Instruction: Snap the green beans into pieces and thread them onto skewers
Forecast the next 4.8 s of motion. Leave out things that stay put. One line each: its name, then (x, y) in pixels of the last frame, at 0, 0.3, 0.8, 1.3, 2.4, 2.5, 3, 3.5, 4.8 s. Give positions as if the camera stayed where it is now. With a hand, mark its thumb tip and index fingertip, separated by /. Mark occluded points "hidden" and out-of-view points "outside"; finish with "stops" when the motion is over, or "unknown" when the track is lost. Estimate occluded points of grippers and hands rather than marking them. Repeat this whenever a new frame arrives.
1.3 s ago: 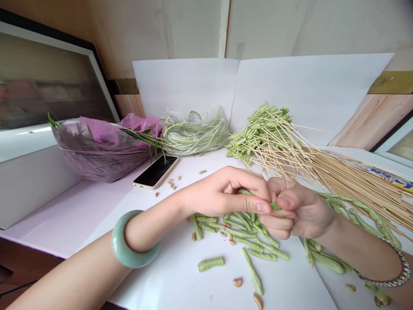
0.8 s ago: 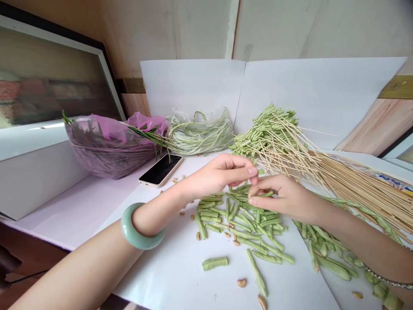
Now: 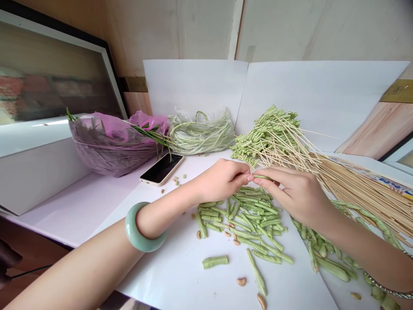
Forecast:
short green bean piece: hidden hidden hidden hidden hidden (258, 200) (254, 184) hidden hidden
left hand: (254, 178)/(245, 189) (261, 196)/(245, 204) (259, 169)/(251, 187) (245, 184)/(251, 173) (262, 172)/(252, 188) (254, 164)/(256, 182) (253, 187)/(254, 178) (269, 195)/(245, 204) (259, 197)/(241, 202)
right hand: (258, 178)/(254, 182) (253, 192)/(262, 209) (251, 188)/(247, 191) (247, 195)/(246, 181) (249, 203)/(259, 215) (248, 206)/(250, 208) (253, 184)/(249, 186) (256, 193)/(263, 210) (251, 192)/(260, 209)

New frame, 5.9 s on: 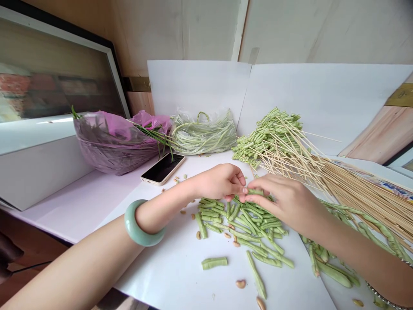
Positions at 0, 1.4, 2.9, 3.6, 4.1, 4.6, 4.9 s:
left hand: (250, 194)/(245, 191) (242, 187)/(250, 186) (229, 186)/(231, 191) (251, 207)/(245, 212) (206, 130)/(202, 125) (189, 120)/(186, 115) (202, 110)/(199, 105)
right hand: (246, 195)/(249, 192) (250, 195)/(248, 185) (263, 169)/(266, 173) (294, 159)/(286, 162) (292, 164)/(283, 169) (288, 166)/(282, 172) (286, 161)/(281, 167)

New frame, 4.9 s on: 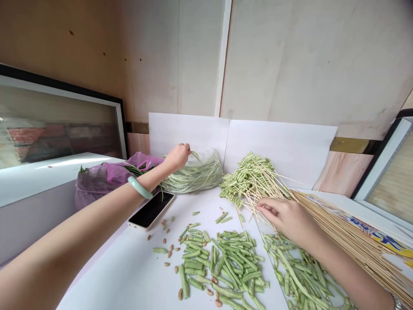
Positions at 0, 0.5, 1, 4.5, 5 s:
long green bean: (195, 155) (198, 103) (234, 216) (216, 244) (216, 216)
left hand: (191, 155)/(189, 151) (193, 72)/(188, 63) (237, 183)/(233, 181) (209, 211)/(202, 219) (214, 273)/(185, 248)
right hand: (260, 206)/(258, 211) (271, 212)/(268, 216) (244, 201)/(247, 173) (218, 245)/(218, 249) unknown

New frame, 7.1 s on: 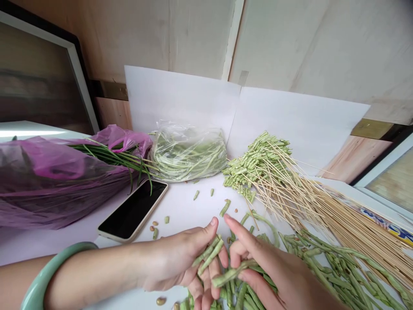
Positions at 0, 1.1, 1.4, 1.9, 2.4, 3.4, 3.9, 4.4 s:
long green bean: (255, 263) (243, 266) (230, 280) (228, 277) (225, 273) hidden hidden (225, 253)
handful of snapped bean pieces: (210, 254) (209, 256) (210, 276) (212, 276) (215, 276) hidden hidden (202, 274)
left hand: (223, 214)/(227, 267) (229, 221)/(220, 269) (243, 247)/(232, 283) outside (245, 247)/(223, 288) unknown
right hand: (250, 264)/(221, 221) (262, 274)/(222, 245) (245, 274)/(218, 256) unknown

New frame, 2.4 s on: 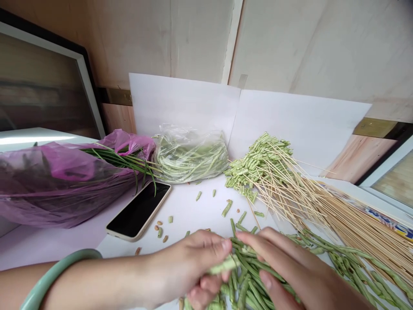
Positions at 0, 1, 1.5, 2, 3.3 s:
long green bean: (226, 265) hidden hidden (226, 249) hidden
handful of snapped bean pieces: (216, 269) hidden hidden (204, 268) (211, 258)

